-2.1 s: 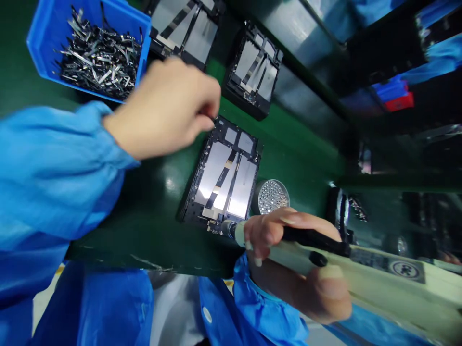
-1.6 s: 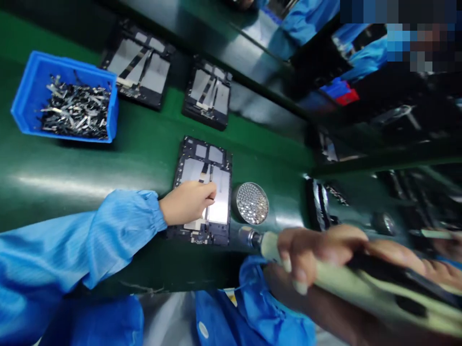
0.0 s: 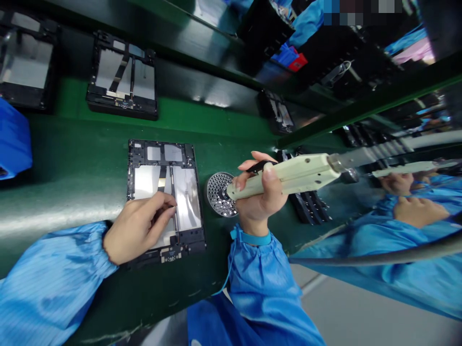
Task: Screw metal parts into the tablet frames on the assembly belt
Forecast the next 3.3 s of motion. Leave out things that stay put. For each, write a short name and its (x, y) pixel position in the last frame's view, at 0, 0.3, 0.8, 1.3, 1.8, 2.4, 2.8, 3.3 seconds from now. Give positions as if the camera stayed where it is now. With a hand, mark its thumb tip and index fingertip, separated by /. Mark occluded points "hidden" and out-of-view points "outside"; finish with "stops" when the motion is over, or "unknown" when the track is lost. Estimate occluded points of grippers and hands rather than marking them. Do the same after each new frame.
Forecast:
cream electric screwdriver: (287, 177) (285, 179) (301, 180) (313, 203) (353, 197) (295, 200) (287, 193) (147, 37)
small metal strip: (175, 205) (174, 205) (173, 202) (128, 146) (133, 139) (137, 138) (136, 142) (137, 146)
left hand: (171, 209)/(175, 206) (171, 209)/(174, 207) (166, 203)/(168, 199) (120, 144)/(110, 137) (123, 132)/(114, 129) (134, 139)/(130, 142) (133, 142)/(130, 143) (132, 143)/(133, 146)
right hand: (266, 166)/(255, 157) (265, 166)/(254, 159) (284, 171)/(269, 158) (340, 198)/(297, 167) (333, 185)/(295, 164) (324, 193)/(282, 166) (307, 183)/(275, 159) (104, 17)/(106, 36)

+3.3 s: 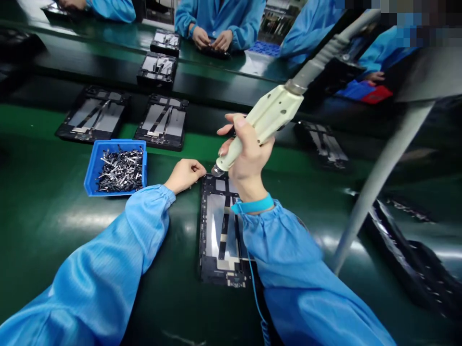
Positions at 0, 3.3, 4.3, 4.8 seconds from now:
cream electric screwdriver: (258, 125) (452, 244) (381, 226) (384, 229)
black tablet frame: (162, 121) (187, 168) (233, 228) (233, 228)
left hand: (204, 172)/(204, 175) (171, 177)/(162, 171) unknown
right hand: (237, 119)/(229, 123) (414, 221)/(387, 204) (345, 211)/(334, 199) (345, 212)/(337, 203)

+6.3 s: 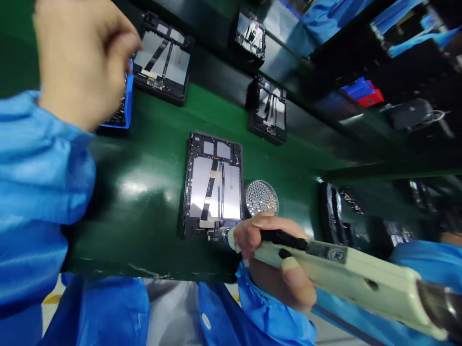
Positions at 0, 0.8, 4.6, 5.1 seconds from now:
cream electric screwdriver: (332, 269) (410, 213) hidden (387, 223)
small metal strip: (137, 48) (223, 208) (231, 168) (217, 209)
left hand: (160, 68)/(159, 71) (222, 207)/(225, 208) (225, 165)/(225, 168) (218, 204)/(215, 211)
right hand: (283, 263)/(258, 223) (388, 198)/(357, 180) unknown

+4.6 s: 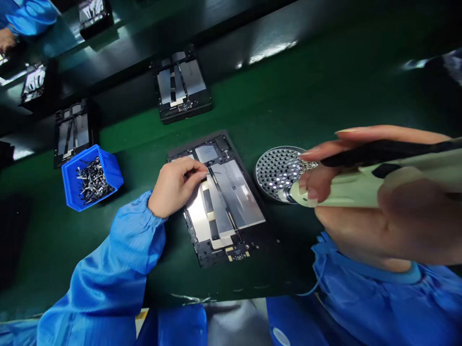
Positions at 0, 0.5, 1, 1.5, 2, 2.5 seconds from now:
cream electric screwdriver: hidden (422, 186) hidden (398, 187) (339, 182) (304, 179)
small metal strip: (213, 173) (217, 224) (220, 220) (167, 158) (177, 160) (176, 162)
left hand: (204, 174)/(207, 176) (214, 219)/(216, 227) (214, 222)/(219, 226) (159, 160)/(164, 160) (174, 164)/(175, 161) (173, 162)/(175, 163)

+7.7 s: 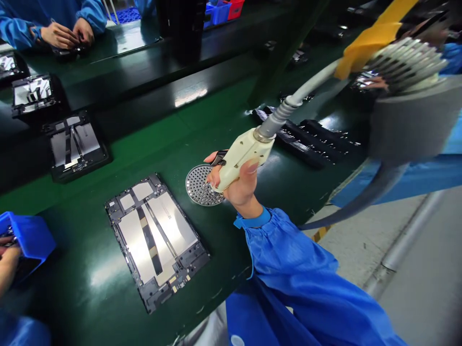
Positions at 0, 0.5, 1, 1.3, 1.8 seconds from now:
cream electric screwdriver: (242, 159) (255, 163) outside outside outside
small metal strip: hidden hidden (65, 229) (107, 224) (179, 232)
right hand: (254, 163)/(214, 167) (282, 178)/(219, 167) (152, 338)/(129, 341) (152, 324)/(126, 333) (139, 342)/outside

